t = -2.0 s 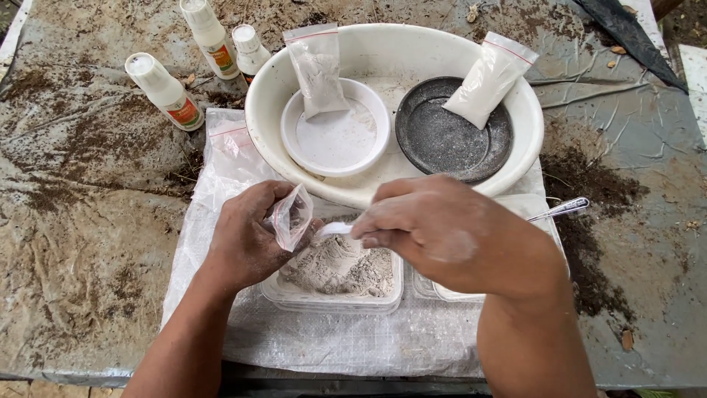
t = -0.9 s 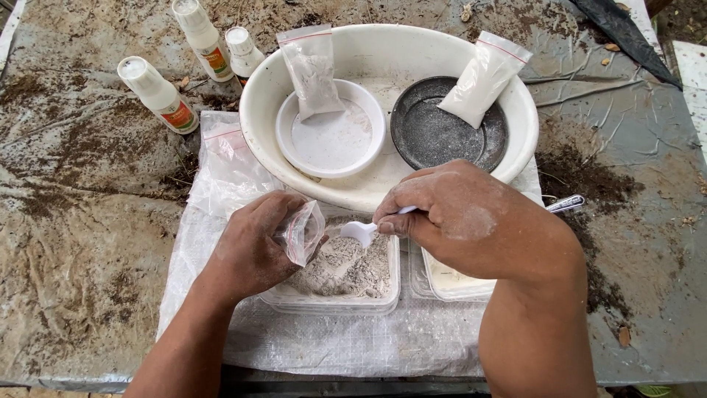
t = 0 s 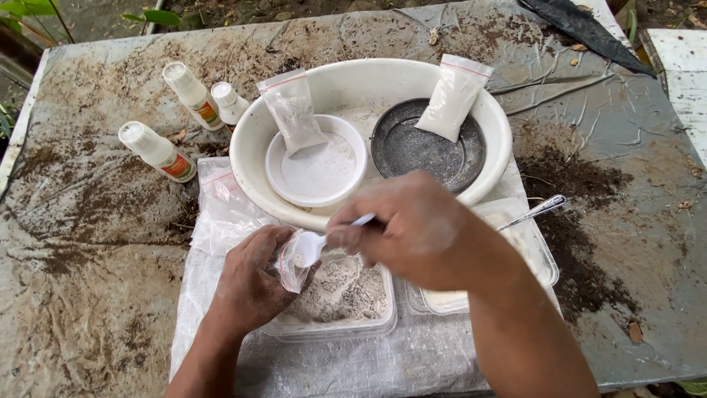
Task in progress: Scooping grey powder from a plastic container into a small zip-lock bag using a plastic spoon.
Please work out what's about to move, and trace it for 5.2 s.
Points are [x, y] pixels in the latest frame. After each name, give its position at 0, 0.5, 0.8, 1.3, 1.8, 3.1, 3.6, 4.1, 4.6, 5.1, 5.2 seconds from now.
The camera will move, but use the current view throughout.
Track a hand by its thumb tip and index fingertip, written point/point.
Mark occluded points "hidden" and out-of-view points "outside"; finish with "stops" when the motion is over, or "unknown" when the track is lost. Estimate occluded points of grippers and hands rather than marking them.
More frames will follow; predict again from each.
white plastic spoon: [335, 234] [339, 252] [368, 259] [352, 255] [376, 242] [344, 257] [361, 242] [326, 250] [304, 260] [298, 266] [300, 268]
right hand: [330, 240]/[330, 244] [346, 276]/[336, 268] [377, 264]/[384, 276] [354, 255]/[371, 270] [376, 243]/[380, 247] [346, 262]/[357, 272] [361, 245]/[361, 247] [322, 263]/[317, 258] [340, 278]/[313, 286] [327, 283]/[299, 285] [319, 286]/[298, 286]

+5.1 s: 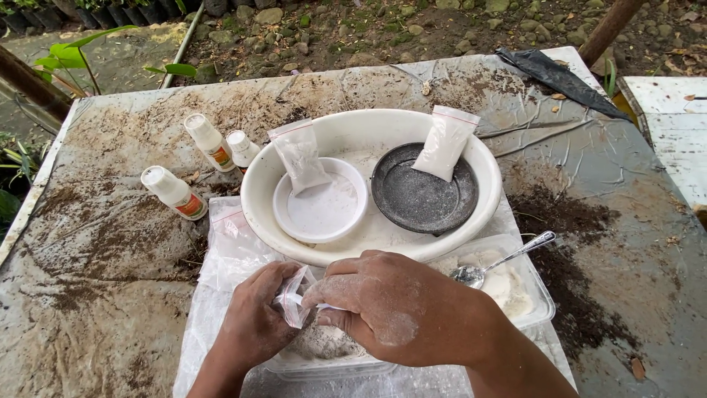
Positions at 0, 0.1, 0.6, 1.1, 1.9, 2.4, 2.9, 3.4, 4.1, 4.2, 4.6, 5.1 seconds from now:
white plastic spoon: [303, 301] [305, 302] [357, 276] [338, 281] [349, 282] [366, 270] [305, 294] [351, 282] [356, 283] [366, 281] [354, 289] [364, 277]
right hand: [330, 317]/[304, 319] [322, 319]/[303, 320] [367, 279]/[362, 275] [337, 286]/[343, 292] [339, 282]/[346, 289] [368, 260]/[374, 266] [322, 305]/[306, 304] [354, 290]/[355, 293] [358, 289]/[370, 298] [362, 282]/[367, 289] [347, 286]/[358, 297] [363, 266]/[370, 272]

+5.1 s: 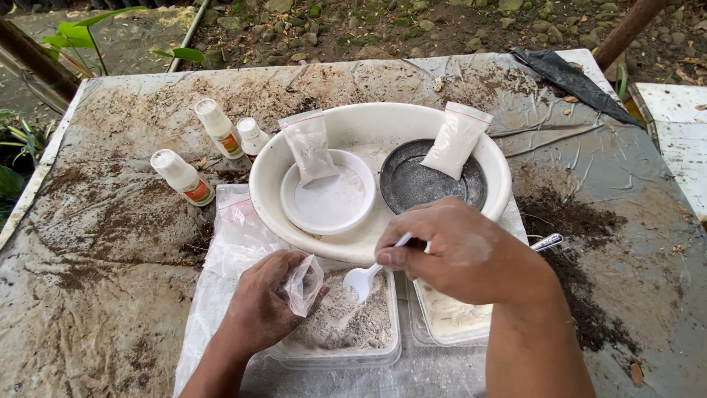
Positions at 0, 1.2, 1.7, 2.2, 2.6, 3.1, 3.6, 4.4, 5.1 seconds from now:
white plastic spoon: [377, 268] [353, 270] [370, 260] [351, 276] [377, 256] [313, 283] [332, 271] [362, 272] [349, 261]
right hand: [376, 257]/[382, 263] [352, 268]/[355, 276] [375, 252]/[381, 254] [351, 273]/[354, 280] [388, 246]/[389, 249] [332, 298]/[320, 294] [342, 282]/[340, 288] [364, 268]/[368, 274] [358, 259]/[359, 261]

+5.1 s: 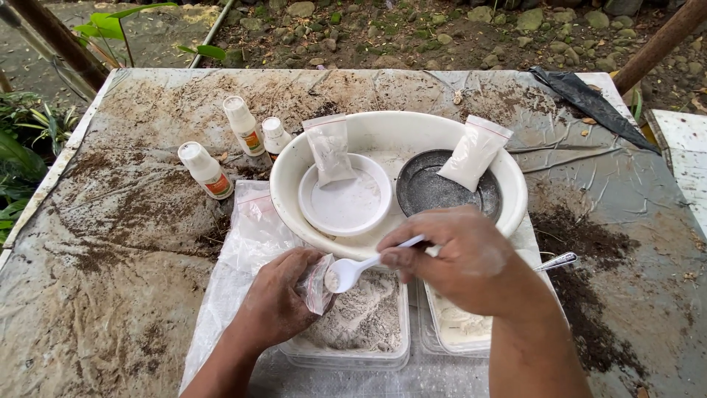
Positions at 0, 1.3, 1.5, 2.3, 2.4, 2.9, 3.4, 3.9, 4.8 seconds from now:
white plastic spoon: [372, 261] [369, 280] [373, 276] [349, 271] [331, 283] [386, 275] [363, 290] [373, 287] [378, 282]
right hand: [382, 259]/[381, 262] [371, 275]/[372, 283] [373, 272]/[376, 280] [356, 284]/[352, 277] [347, 296]/[339, 296] [398, 286]/[395, 281] [368, 294]/[366, 301] [378, 290]/[376, 294] [378, 282]/[380, 286]

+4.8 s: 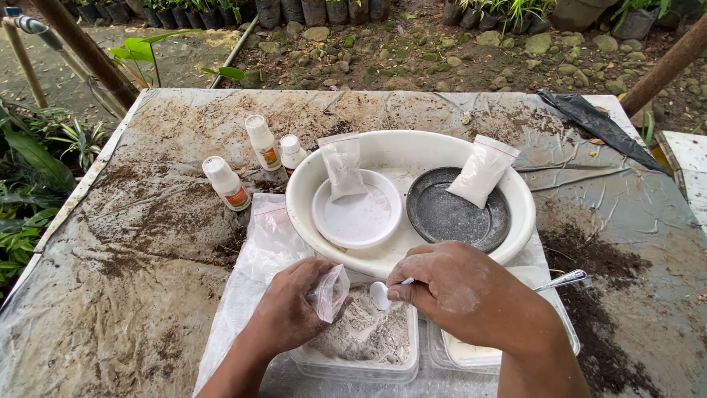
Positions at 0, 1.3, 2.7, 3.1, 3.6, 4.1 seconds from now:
white plastic spoon: [389, 291] [389, 296] [401, 278] [396, 270] [396, 273] [351, 288]
small open zip-lock bag: [330, 293] [331, 293] [332, 293] [331, 295] [321, 284] [309, 274]
left hand: [347, 303]/[338, 268] [348, 302]/[340, 268] [346, 300]/[338, 265] [342, 303]/[341, 266] [344, 301]/[336, 265] [333, 283]/[325, 258]
right hand: [389, 291]/[390, 295] [386, 294]/[392, 301] [411, 273]/[410, 272] [409, 267]/[407, 266] [413, 283]/[406, 278] [365, 296]/[368, 314]

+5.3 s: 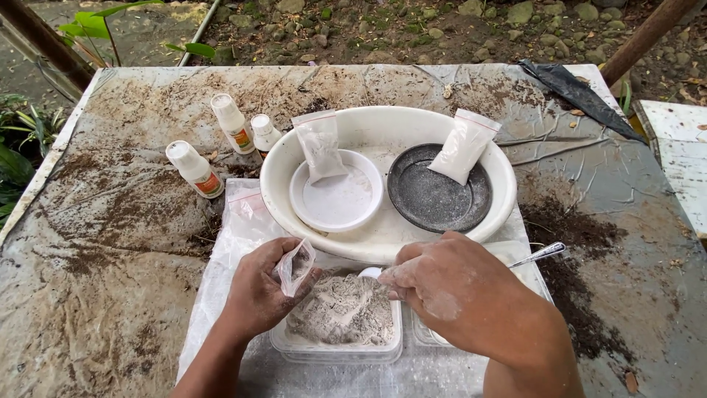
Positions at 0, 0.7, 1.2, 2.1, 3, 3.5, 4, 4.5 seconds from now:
white plastic spoon: [378, 274] [381, 273] [382, 286] [341, 283] [361, 280] [355, 281] [394, 261] [326, 274]
small open zip-lock bag: [295, 268] [296, 268] [298, 269] [301, 270] [304, 274] [308, 278] stops
left hand: [317, 272]/[308, 252] [319, 274]/[309, 250] [319, 273]/[311, 251] [323, 277]/[310, 249] [324, 278]/[314, 254] [327, 284]/[315, 252] [331, 284]/[321, 251] [323, 290]/[318, 249]
right hand: [394, 289]/[391, 302] [402, 284]/[390, 296] [378, 299]/[408, 316] [354, 304]/[370, 319] [371, 282]/[362, 288] [357, 281]/[355, 288] [411, 265]/[399, 254] [334, 292]/[332, 287]

